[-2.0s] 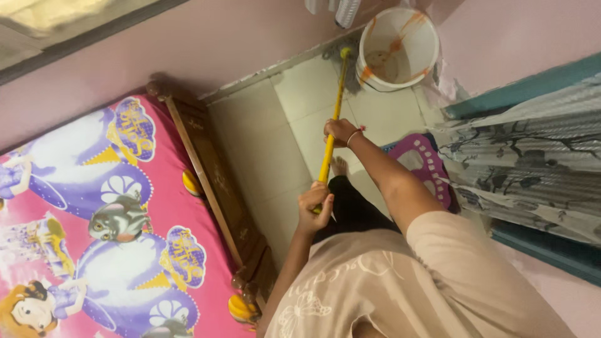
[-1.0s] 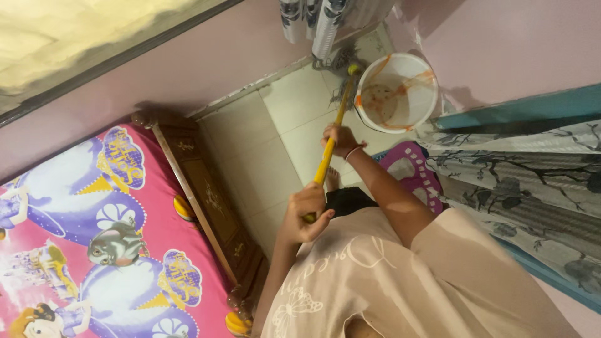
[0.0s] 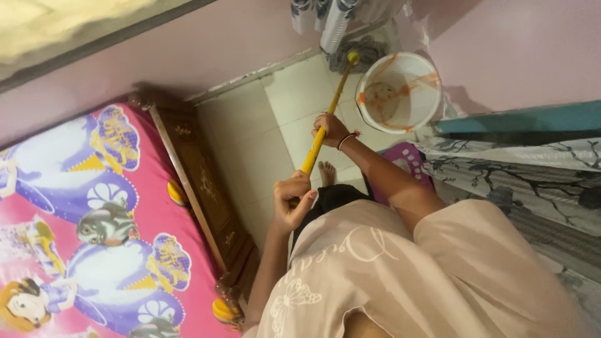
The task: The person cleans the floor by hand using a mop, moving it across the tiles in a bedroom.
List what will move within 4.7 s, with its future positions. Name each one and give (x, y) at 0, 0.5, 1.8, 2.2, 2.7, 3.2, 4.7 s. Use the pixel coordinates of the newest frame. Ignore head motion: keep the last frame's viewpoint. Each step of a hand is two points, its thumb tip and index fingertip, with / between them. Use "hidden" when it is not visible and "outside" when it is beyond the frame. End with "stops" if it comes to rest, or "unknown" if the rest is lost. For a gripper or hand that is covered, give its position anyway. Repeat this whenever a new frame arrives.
yellow-handled mop with grey strings: (335, 101) (277, 129) (226, 236) (311, 231) (425, 229) (457, 215) (275, 227)
left hand: (315, 190)/(302, 203) (284, 222)/(269, 238) outside (377, 332)/(361, 328) outside outside (374, 307)/(368, 317)
right hand: (315, 132)/(325, 133) (279, 155)/(287, 152) (254, 226)/(262, 224) (317, 215)/(328, 216) (398, 214)/(409, 218) (427, 210)/(434, 215) (286, 209)/(287, 209)

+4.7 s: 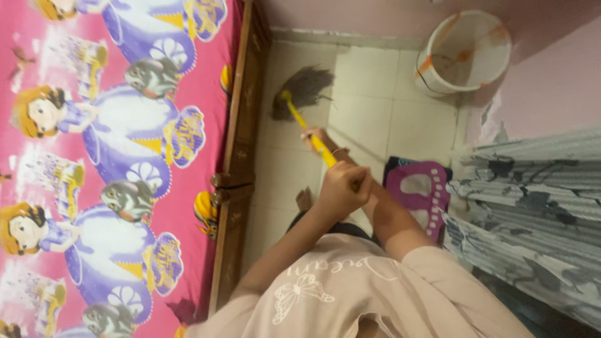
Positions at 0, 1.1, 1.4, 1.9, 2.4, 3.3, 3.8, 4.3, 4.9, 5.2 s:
yellow-handled mop with grey strings: (300, 122) (401, 153) (455, 170) (440, 175) (346, 168) (239, 258) (350, 280) (362, 271) (240, 265) (225, 263)
left hand: (370, 174)/(362, 183) (424, 211)/(409, 214) (453, 219)/(440, 221) (409, 193)/(386, 202) (336, 224)/(332, 232) outside outside outside outside outside
right hand: (304, 136)/(305, 137) (380, 162)/(387, 158) (417, 168)/(426, 165) (393, 171)/(402, 174) (326, 171)/(336, 173) (259, 257)/(261, 254) (347, 269)/(351, 269) (340, 249)/(352, 256) (258, 254)/(271, 255) (247, 247)/(259, 247)

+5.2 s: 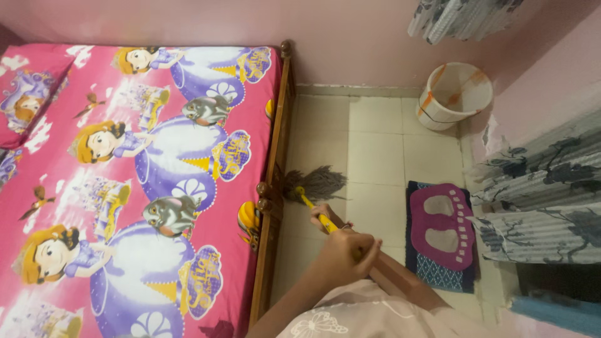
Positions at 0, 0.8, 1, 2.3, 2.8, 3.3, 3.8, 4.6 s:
yellow-handled mop with grey strings: (309, 204) (439, 146) (475, 145) (395, 122) (341, 135) (325, 137) (315, 109) (376, 106)
left hand: (379, 244)/(365, 259) (495, 184)/(490, 186) (509, 177)/(493, 183) (447, 140)/(436, 147) (420, 148)/(412, 158) (406, 160)/(391, 171) (344, 136)/(337, 143) (384, 131)/(375, 136)
right hand: (313, 220)/(324, 219) (411, 174)/(420, 176) (441, 165)/(448, 166) (380, 143)/(382, 143) (339, 161)/(342, 164) (331, 168)/(338, 171) (315, 145)/(319, 139) (362, 138)/(368, 139)

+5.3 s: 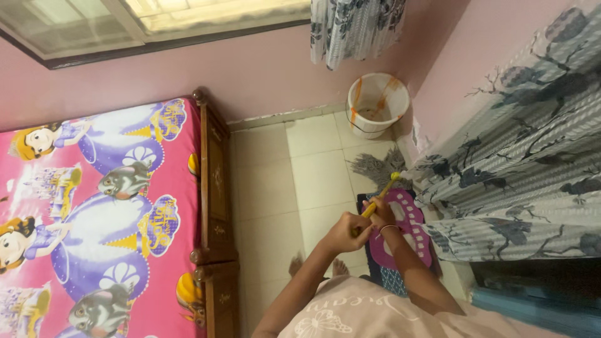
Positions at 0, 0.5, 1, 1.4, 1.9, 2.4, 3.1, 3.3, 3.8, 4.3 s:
yellow-handled mop with grey strings: (384, 192) (324, 207) (214, 265) (208, 307) outside outside outside outside outside outside
left hand: (373, 228)/(364, 236) (318, 248)/(308, 261) (249, 306)/(241, 323) outside outside outside outside outside outside outside
right hand: (361, 199)/(369, 204) (307, 209)/(316, 215) (229, 275)/(226, 266) (231, 309)/(231, 300) (318, 335)/(323, 330) outside outside outside outside outside

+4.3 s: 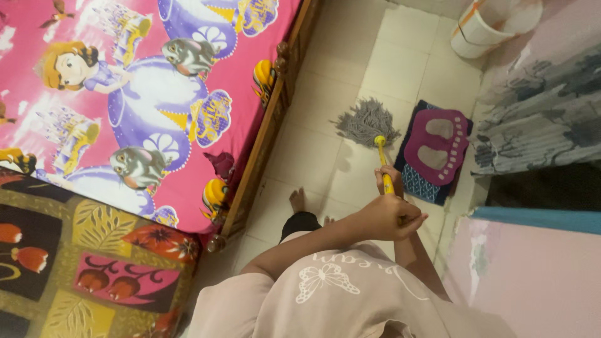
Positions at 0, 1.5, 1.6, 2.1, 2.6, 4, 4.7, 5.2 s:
yellow-handled mop with grey strings: (383, 160) (331, 200) (344, 201) (386, 228) (378, 237) (266, 225) (249, 289) (339, 312)
left hand: (424, 220)/(404, 225) (409, 308)/(387, 307) (412, 313)/(388, 311) (418, 321)/(394, 321) (414, 328)/(395, 327) (334, 302)/(325, 313) outside outside
right hand: (375, 170)/(382, 170) (332, 212)/(338, 216) (342, 211)/(345, 215) (372, 223)/(377, 222) (367, 242)/(374, 237) (275, 215)/(282, 214) (264, 275)/(265, 272) (343, 301)/(349, 297)

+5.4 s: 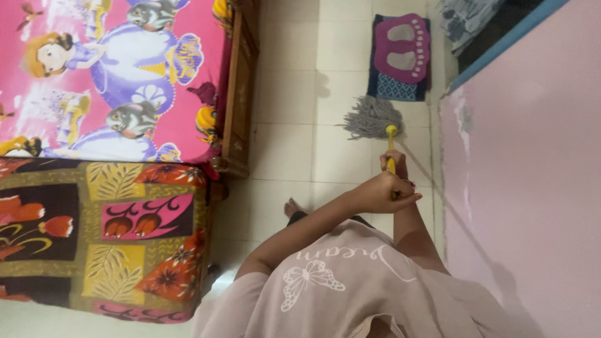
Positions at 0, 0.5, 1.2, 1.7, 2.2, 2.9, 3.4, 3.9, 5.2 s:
yellow-handled mop with grey strings: (391, 146) (424, 164) (332, 159) (256, 174) (294, 187) (420, 224) (401, 250) (297, 254) (311, 255)
left hand: (417, 199)/(394, 203) (434, 219)/(420, 221) (358, 210)/(340, 220) (320, 225)/(310, 241) (371, 280)/(347, 279) outside (405, 335)/(381, 329) (321, 331)/outside outside
right hand: (386, 158)/(391, 153) (402, 173)/(411, 171) (327, 169)/(334, 167) (276, 187)/(282, 189) (311, 199)/(318, 200) (402, 224)/(407, 229) (377, 241)/(390, 242) (293, 248)/(295, 241) (309, 249)/(314, 247)

